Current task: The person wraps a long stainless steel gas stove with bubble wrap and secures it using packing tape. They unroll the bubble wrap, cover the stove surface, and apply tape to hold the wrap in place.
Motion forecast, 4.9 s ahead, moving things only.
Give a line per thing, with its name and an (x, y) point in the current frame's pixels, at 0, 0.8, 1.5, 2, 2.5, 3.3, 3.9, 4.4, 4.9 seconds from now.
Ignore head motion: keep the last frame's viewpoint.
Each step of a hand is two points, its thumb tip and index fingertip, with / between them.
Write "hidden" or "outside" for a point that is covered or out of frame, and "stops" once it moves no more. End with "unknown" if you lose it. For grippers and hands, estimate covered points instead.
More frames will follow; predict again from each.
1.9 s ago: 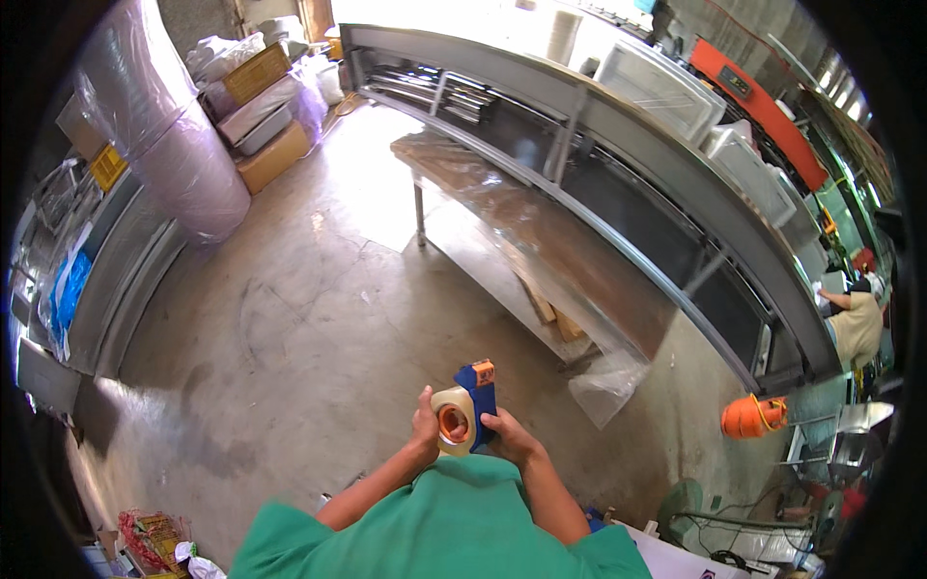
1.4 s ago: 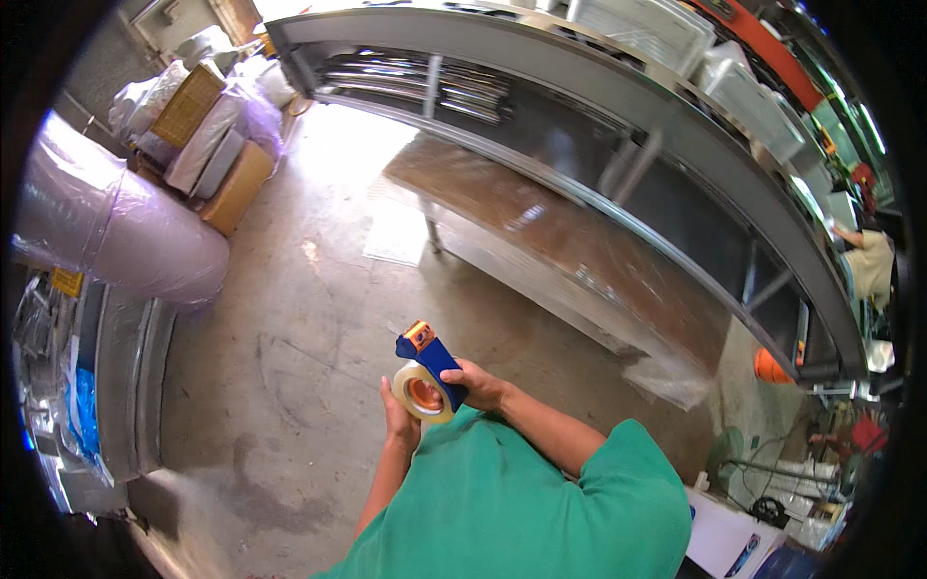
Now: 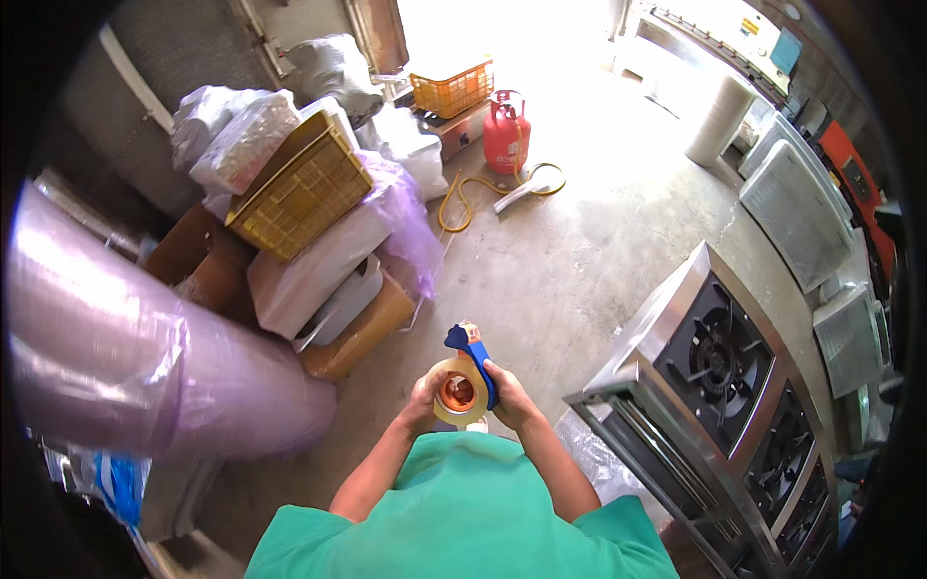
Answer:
blue packing tape dispenser with tape roll: (462, 382) (570, 201) (706, 451) (723, 486) (749, 447) (745, 455) stops
long clear bubble wrap sheet: (605, 463) (605, 463) (605, 463) (605, 463) (605, 463) (673, 565) (666, 559) (654, 540) (623, 457)
left hand: (445, 366)/(465, 371) (556, 187)/(555, 204) (715, 447)/(703, 436) (737, 487)/(732, 471) (761, 438)/(772, 408) (708, 207)/(701, 205) (658, 234)/(651, 231) (597, 254)/(589, 251) (541, 269)/(535, 270)
right hand: (488, 361)/(467, 371) (529, 389)/(516, 390) (500, 392)/(494, 387) (428, 343)/(431, 334) (510, 476)/(507, 468) (598, 520)/(590, 526) (600, 519)/(596, 524) (557, 450)/(556, 450) (510, 422)/(513, 421)

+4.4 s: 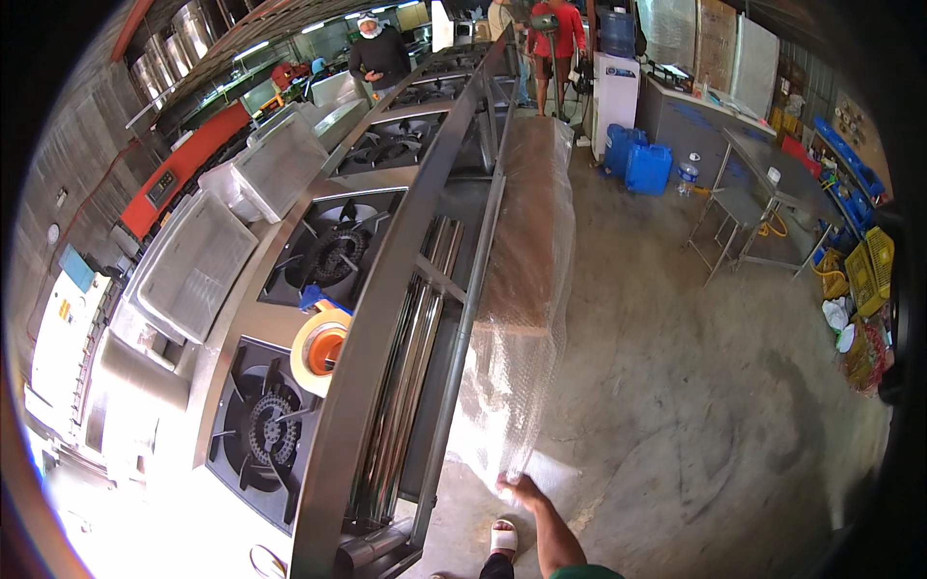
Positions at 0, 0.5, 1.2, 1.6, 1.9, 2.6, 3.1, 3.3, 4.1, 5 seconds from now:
long clear bubble wrap sheet: (514, 340) (398, 551) (287, 572) (286, 552) (290, 556) outside outside outside (141, 541) (179, 505)
left hand: (285, 545)/(289, 548) (337, 578)/outside outside (348, 566)/(357, 563) (371, 569)/(381, 566) outside (278, 575)/(302, 558) (276, 548)/(290, 542) (166, 450)/(153, 429) (196, 544)/(193, 542)
right hand: (496, 482)/(497, 477) (493, 556)/(492, 551) outside/(502, 577) (519, 573)/(533, 569) (545, 577)/(544, 573) outside outside outside (643, 575)/(661, 545) (235, 503)/(245, 493)

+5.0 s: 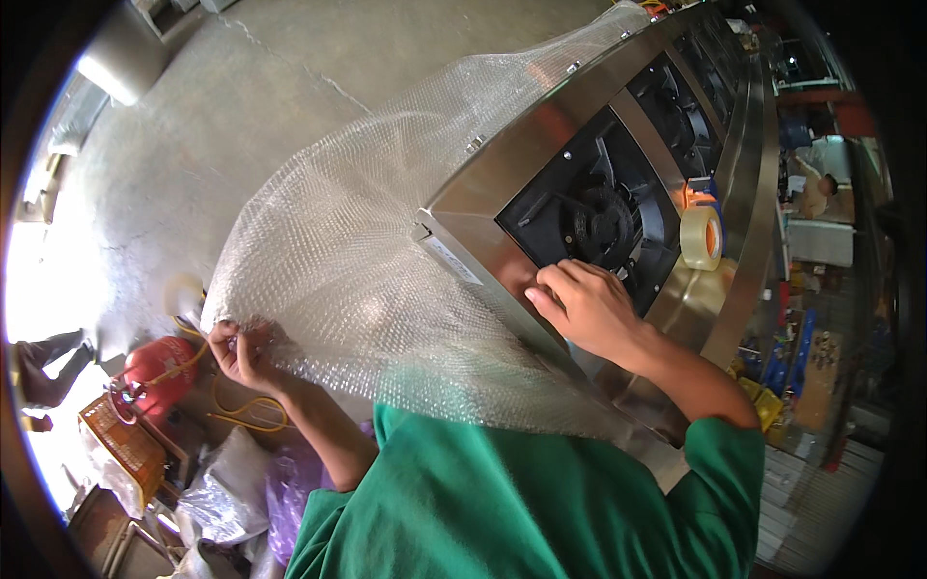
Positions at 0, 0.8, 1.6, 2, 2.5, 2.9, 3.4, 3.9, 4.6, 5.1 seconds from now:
long clear bubble wrap sheet: (384, 289) (354, 273) (525, 267) (543, 292) (546, 299) (520, 254) (428, 157) (408, 164) (515, 290) (478, 333)
left hand: (237, 330)/(228, 326) (237, 289)/(231, 271) (519, 218)/(511, 167) (522, 191)/(492, 169) (515, 179)/(486, 166) (536, 200)/(510, 189) (549, 241)/(545, 197) (511, 261)/(516, 171) (464, 208)/(464, 130) (418, 161)/(430, 101)
right hand: (526, 300)/(546, 289) (518, 391)/(520, 368) (580, 284)/(593, 284) (547, 419)/(600, 413) (622, 443)/(632, 444) (609, 408)/(639, 397) (583, 288)/(594, 292) (580, 290)/(598, 291) (542, 418)/(529, 415) (571, 359)/(561, 342)

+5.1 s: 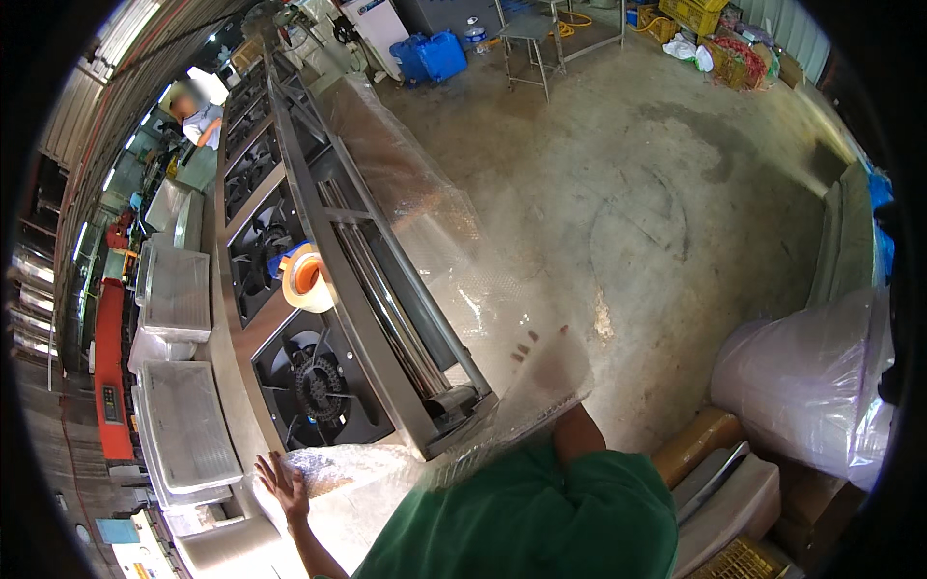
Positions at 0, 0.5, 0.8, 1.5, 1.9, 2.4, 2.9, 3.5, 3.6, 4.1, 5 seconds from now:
long clear bubble wrap sheet: (435, 456) (422, 465) (394, 450) (395, 445) (394, 445) (386, 449) (387, 444) (355, 443) (350, 444) (334, 461) (328, 465)
left hand: (298, 470)/(271, 452) (307, 471)/(279, 454) (309, 465)/(278, 449) (316, 463)/(282, 448) (316, 463)/(282, 447) (315, 464)/(282, 447) (317, 460)/(284, 444) (319, 456)/(283, 440) (321, 457)/(279, 441) (399, 465)/(376, 439) (405, 462)/(364, 428)
right hand: (539, 330)/(524, 331) (484, 374)/(466, 352) (493, 367)/(479, 347) (561, 305)/(557, 292) (531, 386)/(540, 363) (527, 442)/(526, 391) (552, 452)/(567, 438) (388, 448)/(378, 423) (385, 442)/(377, 418) (383, 435)/(375, 415) (389, 414)/(380, 401)

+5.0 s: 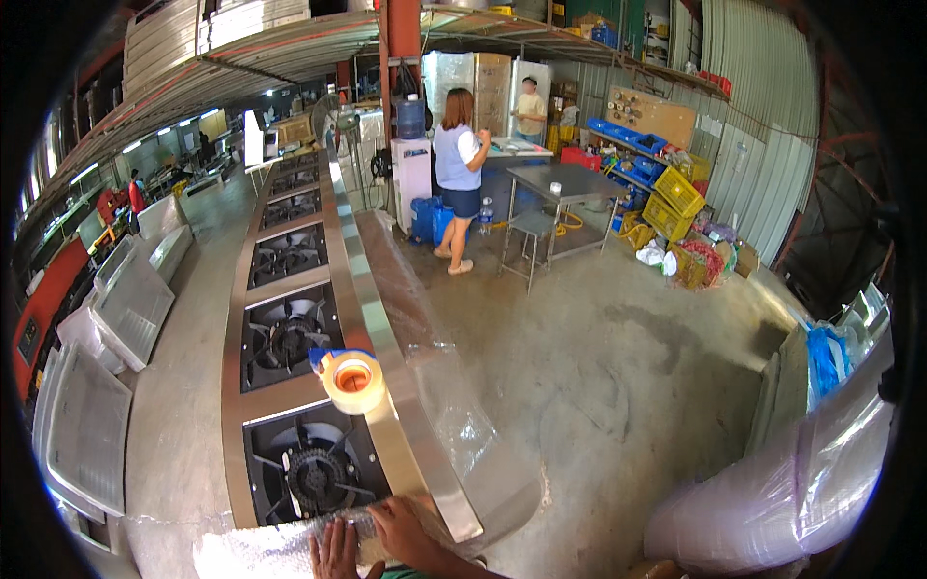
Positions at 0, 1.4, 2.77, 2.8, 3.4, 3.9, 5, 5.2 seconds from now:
long clear bubble wrap sheet: (297, 550) (357, 528) stops
left hand: (383, 565)/(349, 525) (361, 571)/(355, 534) (348, 559)/(344, 537) (345, 558)/(340, 537) (341, 529)/(325, 541) stops

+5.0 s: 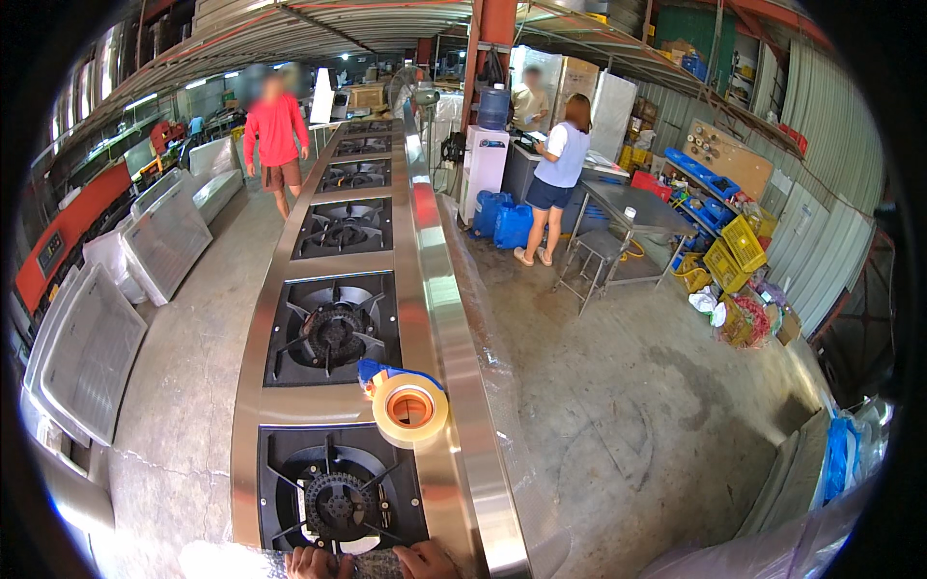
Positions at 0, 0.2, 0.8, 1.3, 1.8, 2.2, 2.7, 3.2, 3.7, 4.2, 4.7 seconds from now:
right hand: (403, 562)/(399, 550) (404, 560)/(400, 548) (403, 562)/(399, 549) (402, 562)/(398, 550) (402, 561)/(397, 549) (404, 561)/(398, 549) (395, 554)/(394, 541) outside (395, 562)/(415, 558) (399, 548)/(417, 547) (401, 543)/(413, 543)

